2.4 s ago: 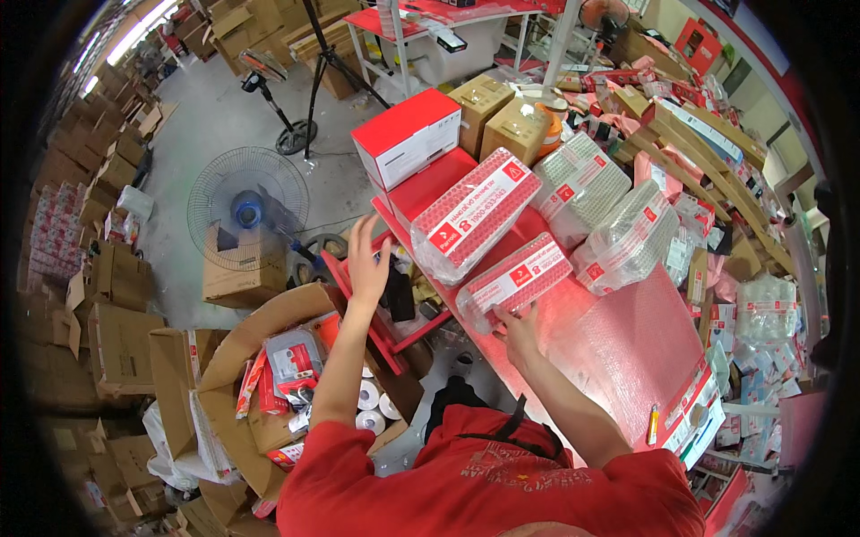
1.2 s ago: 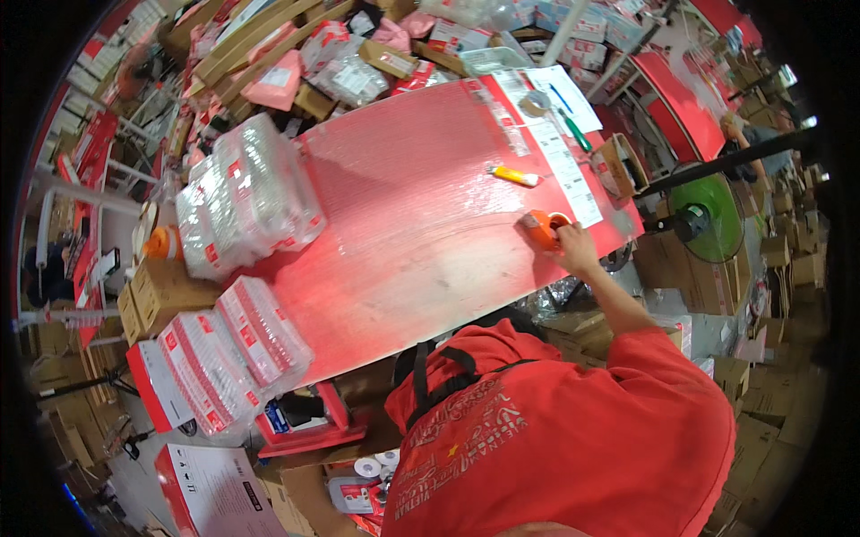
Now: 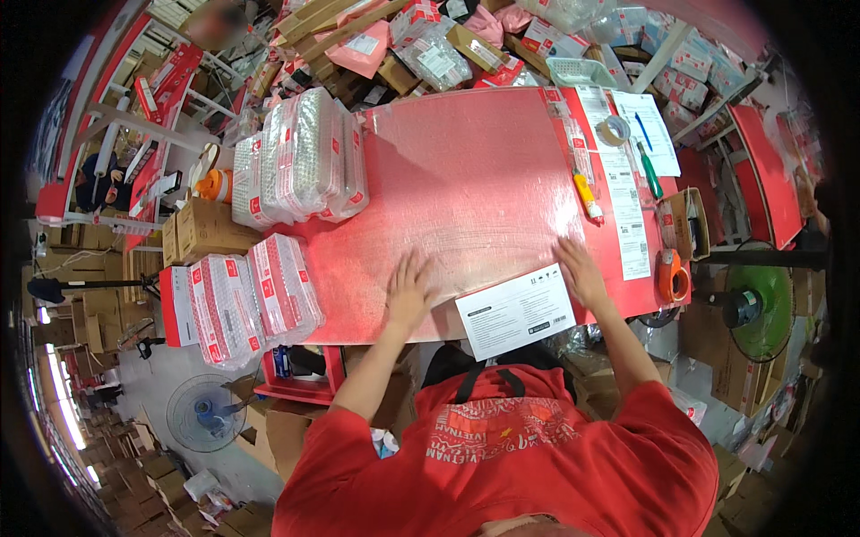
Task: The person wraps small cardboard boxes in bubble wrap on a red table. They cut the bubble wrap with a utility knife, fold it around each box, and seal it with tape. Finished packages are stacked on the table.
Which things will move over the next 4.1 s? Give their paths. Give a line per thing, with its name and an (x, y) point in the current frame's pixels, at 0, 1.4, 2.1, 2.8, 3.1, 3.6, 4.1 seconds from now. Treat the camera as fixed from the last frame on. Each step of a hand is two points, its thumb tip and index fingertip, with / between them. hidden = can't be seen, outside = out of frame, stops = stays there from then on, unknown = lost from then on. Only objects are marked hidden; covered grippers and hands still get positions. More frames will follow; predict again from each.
yellow utility knife: (587, 197) (587, 197) (535, 179) (633, 271) (592, 207) (613, 191) (613, 191)
small red and white box: (516, 313) (478, 222) (484, 306) (484, 306) (484, 306) (502, 343) (518, 342)
bubble wrap sheet: (464, 188) (463, 159) (452, 209) (466, 197) (484, 174) stops
left hand: (437, 290)/(428, 259) (430, 227)/(431, 201) (379, 265)/(365, 241) (384, 270)/(380, 213) (430, 264)/(407, 216) (498, 361)/(489, 313) (482, 343)/(495, 301)
right hand: (560, 266)/(558, 243) (531, 242)/(520, 205) (533, 194)/(533, 182) (636, 277)/(638, 268) (590, 217)/(593, 214) (470, 289)/(457, 274) (493, 319)/(507, 315)

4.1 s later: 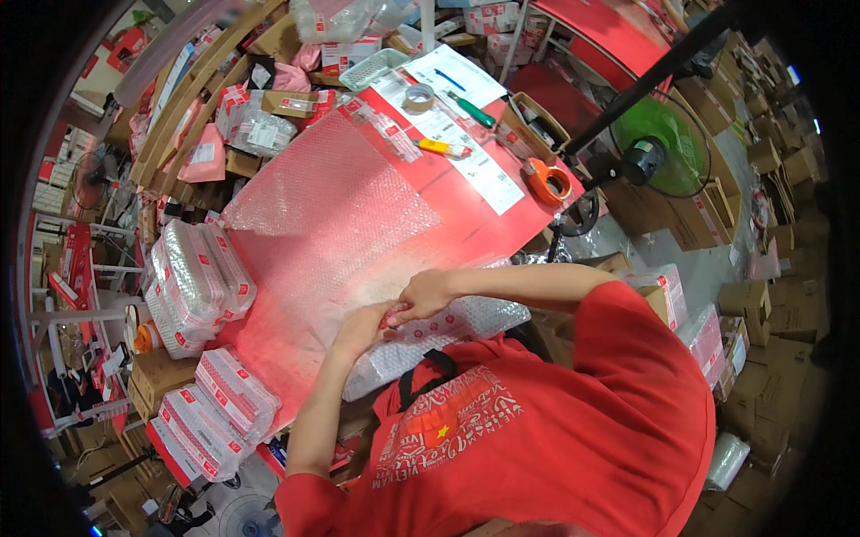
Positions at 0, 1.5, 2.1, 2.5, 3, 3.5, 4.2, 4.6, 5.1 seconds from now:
orange tape dispenser: (547, 181) (408, 284) (330, 295) (369, 296) (420, 301) (379, 295) (389, 304) (371, 332) (395, 316)
small red and white box: (423, 329) (403, 286) (365, 297) (309, 286) (367, 287) (283, 288) (360, 308) (361, 317) (377, 309)
left hand: (401, 347)/(394, 306) (340, 277)/(332, 280) (318, 301)/(291, 286) (266, 288)/(263, 282) (340, 270)/(327, 247) (315, 273)/(248, 242) (326, 322)/(307, 313) (312, 334)/(319, 335) (333, 311)/(318, 321)
right hand: (394, 323)/(413, 311) (412, 297)/(400, 285) (347, 291)/(346, 280) (364, 304)/(355, 289) (418, 314)/(400, 301) (371, 302)/(358, 294) (406, 327)/(366, 308) (399, 342)/(367, 334) (411, 328)/(387, 320)

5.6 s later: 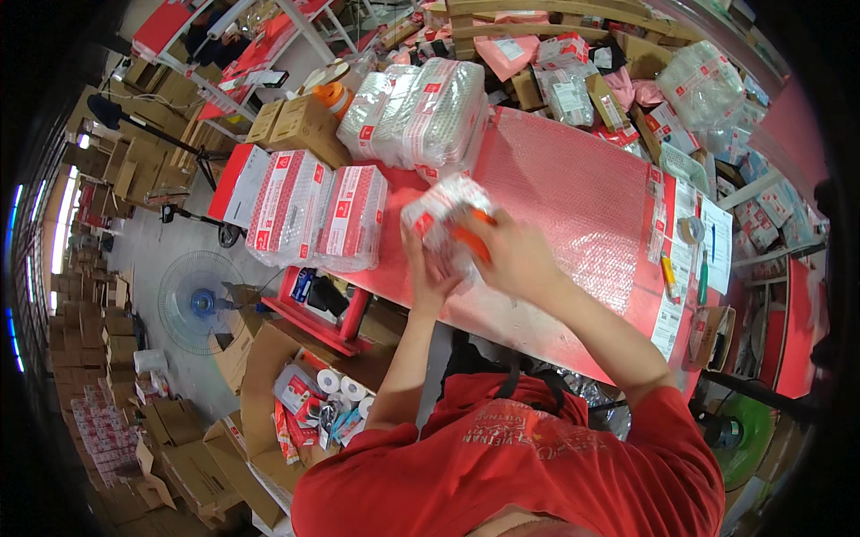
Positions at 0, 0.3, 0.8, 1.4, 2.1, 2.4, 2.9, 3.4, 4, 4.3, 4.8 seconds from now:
orange tape dispenser: (470, 234) (515, 325) (498, 252) (554, 362) (633, 336) (633, 336) (633, 336) (633, 336) (633, 336) (631, 337) (689, 371)
small red and white box: (447, 226) (445, 228) (515, 307) (530, 293) (527, 279) (476, 287) (328, 194) (351, 209) stops
pair of red and white boxes: (239, 185) (239, 185) (239, 185) (239, 185) (239, 185) (239, 185) (239, 185) (239, 185) (228, 209) (206, 270) (579, 340)
left hand: (443, 243)/(404, 218) (415, 207)/(391, 193) (456, 254)/(466, 252) (502, 270)/(474, 249) (543, 302)/(545, 254) (467, 339)/(448, 279) (270, 258)/(279, 240) (262, 237)/(242, 248) (225, 223)/(191, 215) (191, 290)/(178, 234) (489, 363)/(489, 283)
right hand: (476, 247)/(463, 216) (514, 346)/(502, 313) (502, 267)/(497, 229) (544, 375)/(547, 369) (582, 329)/(596, 310) (521, 262)/(480, 261) (349, 215)/(373, 181) (402, 231)/(418, 209) (580, 327)/(586, 313) (618, 342)/(639, 338) (677, 374)/(689, 371)

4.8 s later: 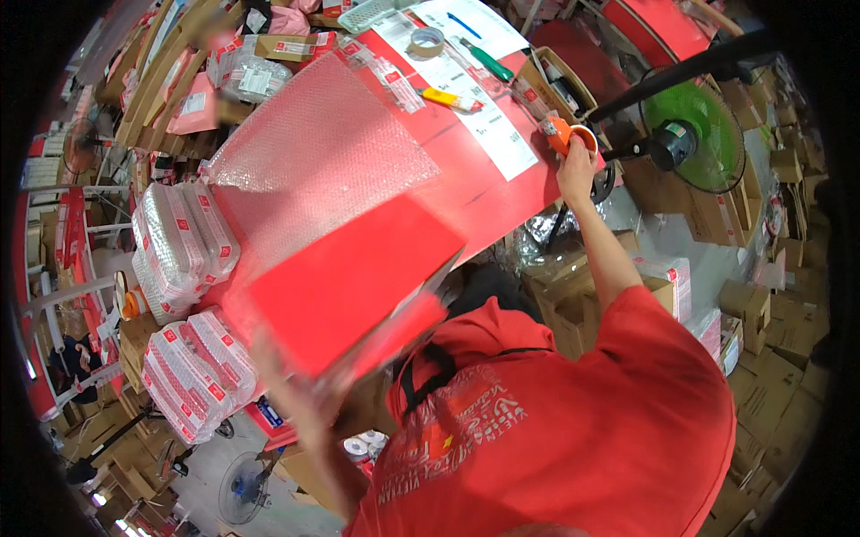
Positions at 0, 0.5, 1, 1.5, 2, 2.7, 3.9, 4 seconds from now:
pair of red and white boxes: (360, 295) (359, 296) (366, 294) (290, 147) (302, 150) (319, 170) (350, 245) (343, 232)
bubble wrap sheet: (322, 158) (322, 158) (322, 158) (322, 158) (318, 167) (295, 145) (311, 187) (310, 187)
left hand: (354, 366)/(266, 338) (357, 345)/(323, 320) (309, 324)/(320, 295) (229, 188)/(251, 161) (306, 256)/(297, 257) (278, 199)/(276, 180) (303, 279)/(304, 259) (300, 273)/(301, 254)
right hand: (564, 152)/(570, 138) (426, 243)/(400, 216) (412, 239)/(399, 225) (340, 91)/(336, 86) (386, 206)/(384, 184) (366, 149)/(335, 125) (421, 194)/(415, 182) (416, 192)/(411, 180)

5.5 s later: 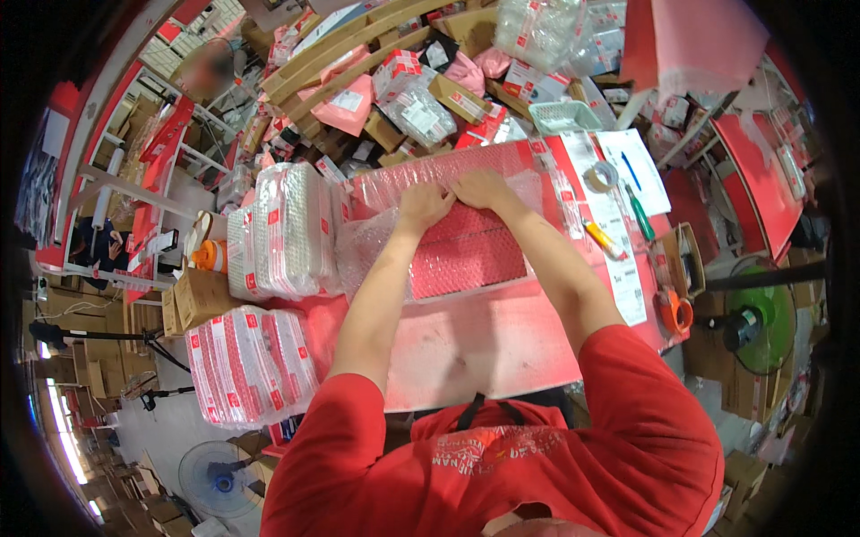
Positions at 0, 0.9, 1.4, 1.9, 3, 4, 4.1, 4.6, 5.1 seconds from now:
orange tape dispenser: (675, 311) (675, 311) (675, 311) (675, 311) (675, 311) (512, 339) (534, 398) (542, 427) (580, 391)
yellow utility knife: (603, 239) (596, 234) (418, 273) (513, 277) (580, 246) stops
pair of red and white boxes: (465, 250) (490, 377) (490, 377) (490, 377) (512, 336) (505, 345) (509, 349) (526, 347) (503, 356)
bubble wrap sheet: (443, 201) (460, 254) (463, 249) (461, 249) (462, 225) stops
left hand: (455, 191)/(438, 200) (451, 299)/(437, 295) (385, 311)/(370, 263) (381, 314)/(377, 259) (489, 380)/(483, 333) (512, 377)/(501, 363) (514, 375)/(505, 358) (531, 378)/(554, 326) (503, 354)/(522, 356)
right hand: (453, 185)/(462, 190) (597, 241)/(609, 229) (443, 268)/(431, 261) (541, 282)/(513, 275) (525, 371)/(515, 334) (516, 347)/(530, 324) (531, 411)/(544, 386) (543, 438)/(550, 425) (591, 402)/(575, 386)

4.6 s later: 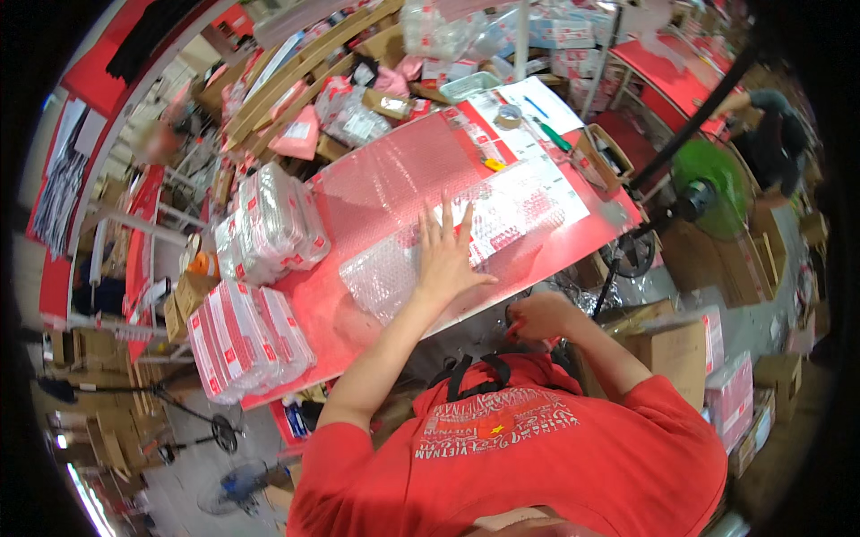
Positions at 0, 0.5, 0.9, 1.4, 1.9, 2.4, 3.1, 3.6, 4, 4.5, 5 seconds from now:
orange tape dispenser: (517, 322) (512, 235) (463, 243) (514, 232) (469, 249) (442, 260) (464, 267) (443, 272) (429, 276) (477, 235) (545, 178)
pair of red and white boxes: (464, 235) (451, 243) (436, 257) (445, 258) (364, 243) (351, 240) (420, 261) (346, 261) (330, 248) (348, 238) (480, 232)
left hand: (486, 271)/(475, 204) (445, 244)/(466, 248) (368, 263)/(367, 271) (389, 241)/(385, 257) (404, 253)/(345, 290) (331, 273)/(309, 290) (383, 250)/(375, 232) (381, 281)/(307, 309) (347, 276)/(290, 289) (370, 265)/(316, 243) (392, 305)/(368, 290)
right hand: (523, 332)/(526, 321) (532, 252)/(503, 231) (487, 249)/(459, 235) (514, 239)/(485, 233) (331, 253)/(325, 239) (465, 275)/(438, 258) (474, 277)/(451, 264) (324, 261)/(324, 254) (426, 281)/(408, 269) (427, 313)/(424, 306) (544, 204)/(542, 159)

